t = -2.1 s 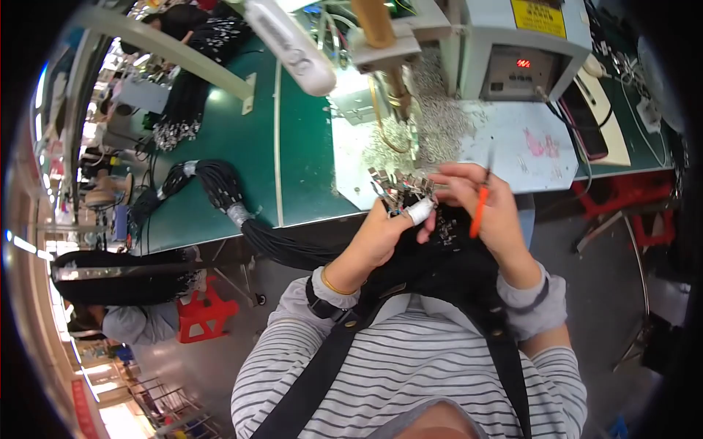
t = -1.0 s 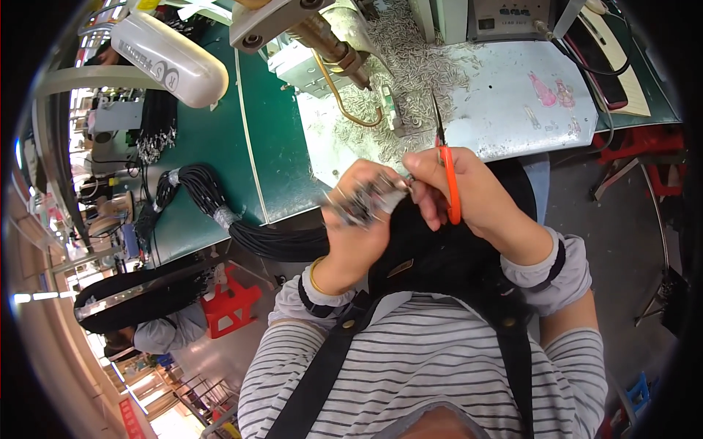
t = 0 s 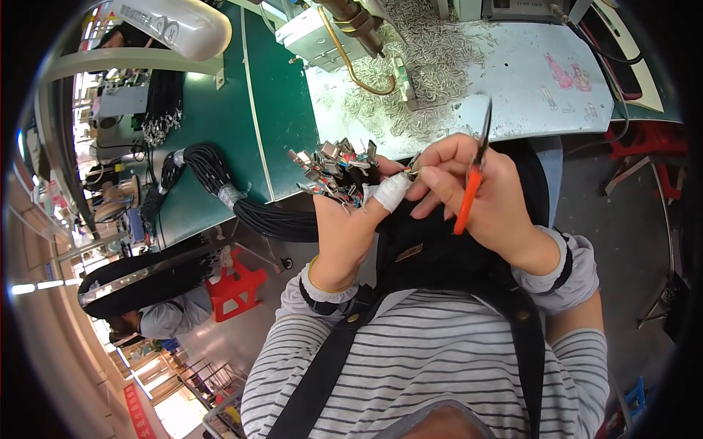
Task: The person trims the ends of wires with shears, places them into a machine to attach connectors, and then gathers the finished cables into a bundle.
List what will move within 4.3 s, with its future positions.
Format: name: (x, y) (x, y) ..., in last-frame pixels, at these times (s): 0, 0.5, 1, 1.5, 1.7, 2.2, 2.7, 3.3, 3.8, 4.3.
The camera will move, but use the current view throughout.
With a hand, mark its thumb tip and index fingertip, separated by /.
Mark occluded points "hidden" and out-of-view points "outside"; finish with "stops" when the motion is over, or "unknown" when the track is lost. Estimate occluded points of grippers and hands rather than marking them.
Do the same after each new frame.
orange-handled shears: (475, 176) (436, 195) (462, 83) (433, 67) (433, 66) (463, 83) (459, 134) (452, 130) (448, 202) (466, 189)
bundle of black cables with connectors: (269, 221) (268, 220) (257, 208) (256, 192) (255, 194) (259, 207) (263, 213) stops
left hand: (398, 184)/(382, 161) (397, 179)/(388, 161) (382, 89)/(381, 83) (381, 87)/(378, 79) (380, 88)/(377, 78) (378, 106)/(378, 100) (410, 160)/(408, 139) (406, 164)/(394, 148) (400, 171)/(394, 158) (403, 171)/(390, 155)
right hand: (423, 175)/(429, 173) (414, 206)/(443, 197) (430, 83)/(435, 99) (410, 76)/(413, 80) (409, 79)/(412, 81) (426, 87)/(428, 87) (417, 123)/(423, 135) (418, 140)/(439, 160) (435, 172)/(416, 147) (430, 172)/(423, 156)

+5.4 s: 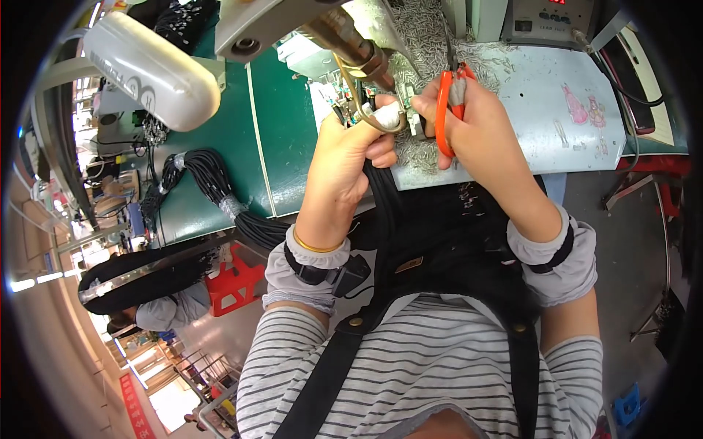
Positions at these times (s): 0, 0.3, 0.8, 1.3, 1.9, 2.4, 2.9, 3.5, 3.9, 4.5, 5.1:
orange-handled shears: (451, 90) (449, 98) (469, 111) (469, 182) (455, 196) (455, 241) (469, 211) (447, 211) (477, 119) (441, 94) (499, 140)
bundle of black cables with connectors: (263, 229) (258, 220) (262, 230) (259, 244) (259, 247) (260, 246) (260, 245) (262, 243) (257, 232) (256, 220) (262, 237)
left hand: (391, 111)/(386, 101) (388, 113)/(381, 102) (385, 129)/(385, 120) (404, 194)/(400, 175) (400, 205)/(393, 193) (403, 206)/(395, 193) (405, 202)/(398, 191) (402, 198)/(398, 182) (391, 120)/(387, 111) (381, 112)/(382, 106) (385, 156)/(389, 142)
right hand: (423, 99)/(431, 110) (417, 108)/(424, 111) (425, 117)/(430, 118) (413, 176)/(411, 162) (416, 195)/(421, 201) (436, 208)/(422, 190) (432, 193)/(435, 187) (432, 221)/(455, 220) (442, 127)/(445, 131) (424, 110)/(420, 110) (451, 134)/(456, 133)

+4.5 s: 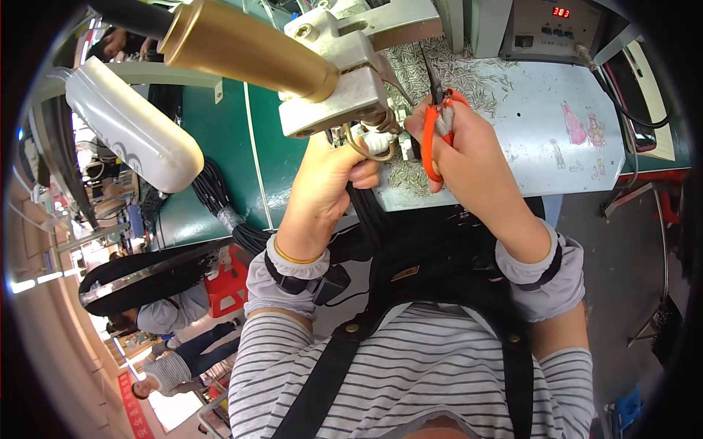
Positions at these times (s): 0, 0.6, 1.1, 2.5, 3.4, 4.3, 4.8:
orange-handled shears: (438, 114) (494, 167) (468, 204) (463, 272) (467, 150) (446, 117) (498, 199)
bundle of black cables with connectors: (253, 239) (259, 256) (261, 263) (263, 265) (257, 253) (254, 242) (261, 257)
left hand: (375, 133)/(377, 126) (379, 179)/(384, 163) (397, 215)/(390, 196) (397, 222)/(392, 203) (386, 142)/(384, 130) (382, 133)/(382, 127) (392, 198)/(398, 189)
right hand: (420, 130)/(416, 129) (444, 160)/(450, 158) (426, 203)/(434, 210) (429, 220)/(434, 207) (431, 154)/(438, 164) (416, 125)/(424, 129) (457, 163)/(457, 163)

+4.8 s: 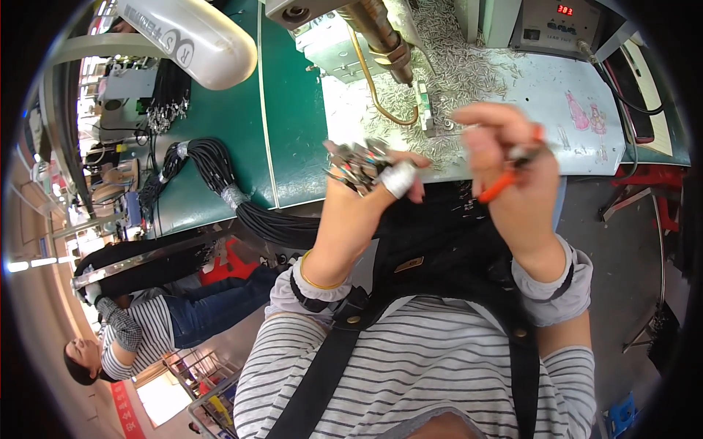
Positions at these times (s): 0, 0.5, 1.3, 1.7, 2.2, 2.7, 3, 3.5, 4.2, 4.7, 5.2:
orange-handled shears: (514, 165) (486, 177) (473, 212) (474, 227) (463, 244) (478, 226) (465, 206) (481, 196) (456, 97) (468, 116) (449, 235)
bundle of black cables with connectors: (270, 225) (271, 230) (270, 229) (271, 228) (272, 229) (272, 227) (271, 228) (269, 222) (263, 201) (259, 218) (256, 234)
left hand: (409, 169)/(414, 162) (418, 184)/(412, 165) (414, 185)/(410, 174) (417, 188)/(414, 173) (417, 189)/(407, 172) (412, 197)/(407, 176) (410, 188)/(403, 171) (411, 142)/(409, 132) (399, 110)/(397, 101) (400, 132)/(402, 122) (353, 171)/(370, 182)
right hand: (475, 130)/(474, 132) (442, 163)/(432, 163) (446, 173)/(436, 167) (446, 186)/(437, 167) (449, 193)/(446, 178) (445, 179)/(446, 165) (447, 206)/(468, 203) (445, 196)/(463, 211) (429, 103)/(436, 107) (435, 115)/(441, 122) (413, 202)/(409, 195)

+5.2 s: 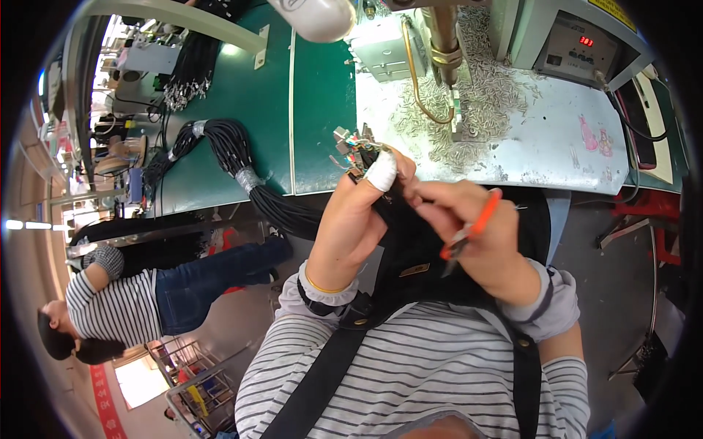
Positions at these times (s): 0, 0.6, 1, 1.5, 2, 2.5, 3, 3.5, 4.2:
orange-handled shears: (470, 233) (487, 220) (500, 213) (514, 204) (494, 186) (487, 241) (495, 217) (471, 221) (491, 110)
bundle of black cables with connectors: (280, 212) (284, 218) (286, 217) (290, 214) (293, 211) (296, 211) (295, 210) (295, 211) (289, 196)
left hand: (387, 161)/(400, 175) (446, 204)/(453, 204) (450, 206)/(457, 196) (452, 213)/(450, 190) (447, 211)/(447, 195) (440, 205)/(436, 194) (433, 203)/(426, 181) (429, 200)/(424, 183) (434, 109)/(433, 104)
right hand: (439, 199)/(437, 191) (456, 193)/(456, 178) (460, 196)/(447, 172) (470, 187)/(467, 174) (461, 194)/(471, 223) (468, 197)/(465, 184) (456, 200)/(459, 189) (450, 220)/(469, 225) (471, 110)/(470, 118)

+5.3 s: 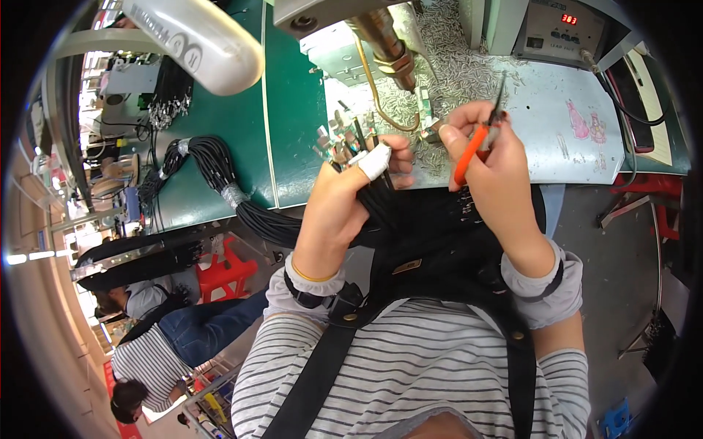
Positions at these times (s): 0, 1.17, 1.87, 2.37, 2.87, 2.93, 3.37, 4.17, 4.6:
orange-handled shears: (483, 134) (471, 175) (470, 249) (479, 213) (490, 194) (492, 187) (463, 213) (487, 170) (459, 102)
bundle of black cables with connectors: (268, 224) (268, 233) (270, 231) (269, 232) (267, 235) (267, 234) (267, 231) (262, 223) (255, 206)
left hand: (388, 146)/(398, 138) (418, 199)/(411, 182) (415, 198)/(413, 187) (418, 194)/(411, 184) (421, 186)/(415, 175) (415, 182)/(410, 171) (418, 190)/(414, 174) (401, 127)/(401, 122) (398, 110)/(398, 109)
right hand: (445, 131)/(448, 129) (433, 198)/(435, 195) (456, 197)/(440, 181) (443, 193)/(442, 179) (442, 182)/(438, 177) (445, 178)/(439, 172) (434, 211)/(452, 210) (445, 165)/(452, 178) (430, 107)/(436, 112)

